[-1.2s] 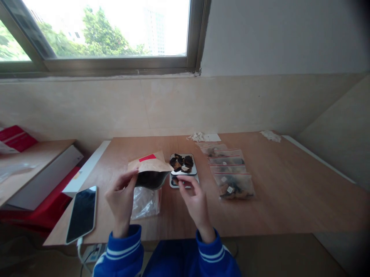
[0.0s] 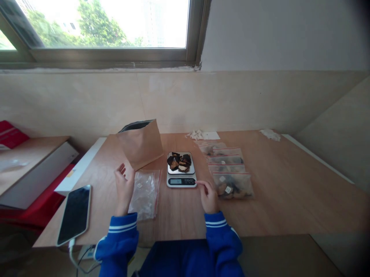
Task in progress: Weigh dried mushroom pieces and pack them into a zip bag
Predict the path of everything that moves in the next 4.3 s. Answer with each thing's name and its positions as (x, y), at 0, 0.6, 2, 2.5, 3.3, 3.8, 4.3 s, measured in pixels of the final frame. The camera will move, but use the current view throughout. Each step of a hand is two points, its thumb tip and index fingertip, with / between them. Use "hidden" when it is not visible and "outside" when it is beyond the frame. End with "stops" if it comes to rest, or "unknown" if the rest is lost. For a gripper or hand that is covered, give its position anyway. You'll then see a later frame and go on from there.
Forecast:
brown kraft paper pouch: (142, 144) (142, 144) (142, 144) (142, 144) (145, 144) (152, 160) (150, 153)
dried mushroom slice: hidden (172, 161) hidden (195, 182) (208, 196) (192, 195) hidden
left hand: (134, 169)/(125, 164) (156, 195)/(151, 198) (154, 194)/(153, 200) (142, 171)/(143, 173) (132, 130)/(133, 133) (141, 169)/(145, 165) (135, 154)/(140, 149)
right hand: (202, 184)/(196, 183) (202, 185)/(195, 185) (169, 157)/(164, 157) (200, 179)/(200, 174) (211, 192)/(210, 187) (197, 188)/(194, 187) (179, 175)/(173, 175)

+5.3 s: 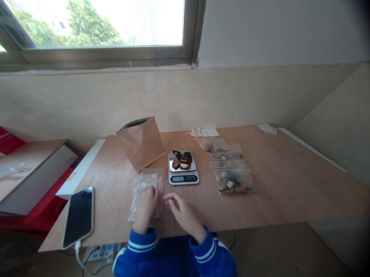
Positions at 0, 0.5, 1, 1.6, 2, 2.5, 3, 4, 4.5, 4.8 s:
clear zip bag: (146, 192) (161, 182) (168, 169) (166, 177) (168, 177) (170, 178) (167, 179) (160, 179) stops
dark dried mushroom piece: hidden hidden hidden hidden hidden hidden (169, 197) (185, 175) hidden hidden
left hand: (157, 190)/(156, 196) (168, 181)/(168, 188) (156, 169)/(158, 181) (157, 173)/(158, 185) (159, 173)/(160, 185) (163, 174)/(164, 184) (158, 173)/(161, 181) (150, 176)/(153, 184) stops
right hand: (169, 200)/(164, 199) (175, 180)/(172, 182) (188, 163)/(187, 157) (183, 164)/(181, 157) (185, 161)/(181, 156) (172, 158)/(168, 161) (169, 168)/(166, 162) (176, 172)/(170, 167) (187, 160)/(186, 152) (187, 159)/(188, 158)

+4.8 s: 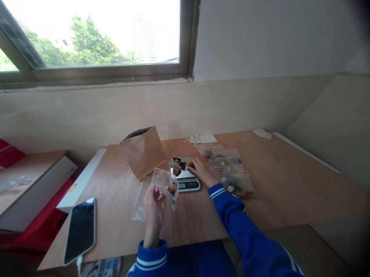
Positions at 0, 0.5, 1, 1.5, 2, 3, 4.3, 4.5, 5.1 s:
clear zip bag: (165, 187) (168, 188) (165, 190) (169, 191) (167, 190) (164, 185) (188, 196) stops
bunch of dried mushroom pieces: (182, 166) (176, 169) (165, 186) (167, 187) (166, 186) (164, 184) (188, 200) stops
left hand: (156, 184)/(157, 194) (158, 184)/(159, 194) (156, 185)/(156, 194) (161, 185)/(162, 194) (158, 186)/(158, 196) (153, 187)/(155, 196) (180, 193)/(178, 187) (175, 190)/(178, 188) (168, 182)/(175, 186)
right hand: (189, 166)/(189, 165) (180, 159)/(175, 157) (180, 168)/(182, 165) (175, 162)/(178, 159) (177, 158)/(173, 156) (170, 199)/(173, 180) (204, 180)/(196, 182) (203, 185)/(198, 183) (204, 181)/(198, 182)

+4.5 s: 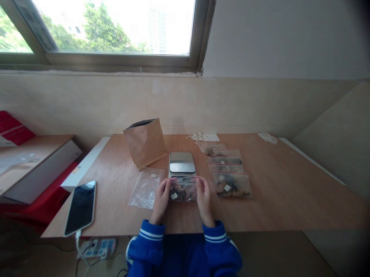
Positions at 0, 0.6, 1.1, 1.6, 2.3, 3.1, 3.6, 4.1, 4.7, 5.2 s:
left hand: (172, 181)/(175, 179) (166, 173)/(173, 177) (169, 181)/(169, 176) (168, 179)/(167, 180) (168, 179)/(170, 178) (171, 180)/(170, 180) (172, 181)/(171, 181) (174, 182)/(173, 182) stops
right hand: (199, 179)/(195, 178) (201, 176)/(196, 176) (200, 180)/(199, 179) (201, 180)/(198, 178) (205, 180)/(201, 179) (205, 181)/(202, 180) (201, 181)/(200, 180) (201, 182)/(200, 181) (197, 183)/(196, 183) (196, 184)/(195, 184)

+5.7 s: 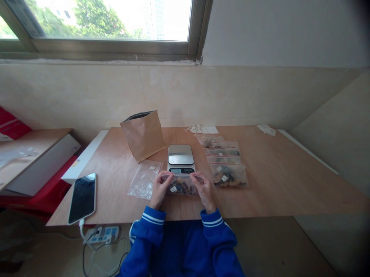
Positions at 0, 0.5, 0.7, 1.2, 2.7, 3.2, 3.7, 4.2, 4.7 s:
clear zip bag: (182, 185) (181, 185) (182, 186) (180, 186) (175, 187) (177, 188) (179, 186) (177, 188) (197, 185)
bunch of dried mushroom pieces: (182, 187) (181, 188) (181, 188) (180, 188) (174, 189) (177, 191) (179, 189) (177, 191) (199, 189)
left hand: (173, 175)/(173, 175) (175, 177)/(174, 177) (175, 177)/(175, 178) (177, 179)/(176, 179) (167, 175)/(168, 177) (173, 177)/(174, 177) (168, 175)/(171, 177) (159, 174)/(167, 180) (166, 175)/(174, 179)
right hand: (191, 176)/(190, 176) (188, 179)/(187, 178) (188, 179)/(188, 180) (185, 177)/(183, 174) (180, 177)/(176, 182) (182, 177)/(177, 180) (188, 177)/(181, 179) (196, 184)/(185, 182) (218, 172)/(212, 173)

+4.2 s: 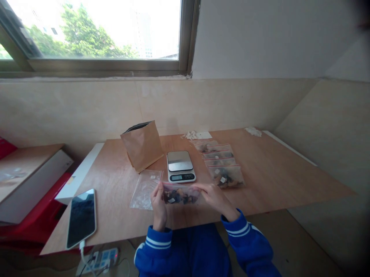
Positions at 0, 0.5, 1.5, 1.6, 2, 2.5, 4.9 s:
brown kraft paper pouch: (143, 145) (143, 145) (143, 145) (143, 145) (144, 145) (148, 154) (156, 168)
clear zip bag: (181, 195) (200, 188) (220, 171) (221, 172) (227, 187) (227, 184) (228, 183)
bunch of dried mushroom pieces: (181, 198) (203, 192) (221, 174) (222, 175) (227, 190) (227, 186) (229, 186)
left hand: (162, 182)/(170, 187) (169, 183)/(176, 186) (156, 169)/(159, 170) (142, 151)/(143, 147) (132, 123)/(131, 122) (141, 150)/(135, 149) (153, 183)/(152, 179)
right hand: (198, 189)/(187, 187) (217, 174)/(212, 176) (223, 172)/(223, 166) (229, 170)/(226, 164) (243, 194)/(234, 187) (219, 184)/(220, 174) (151, 182)/(148, 180)

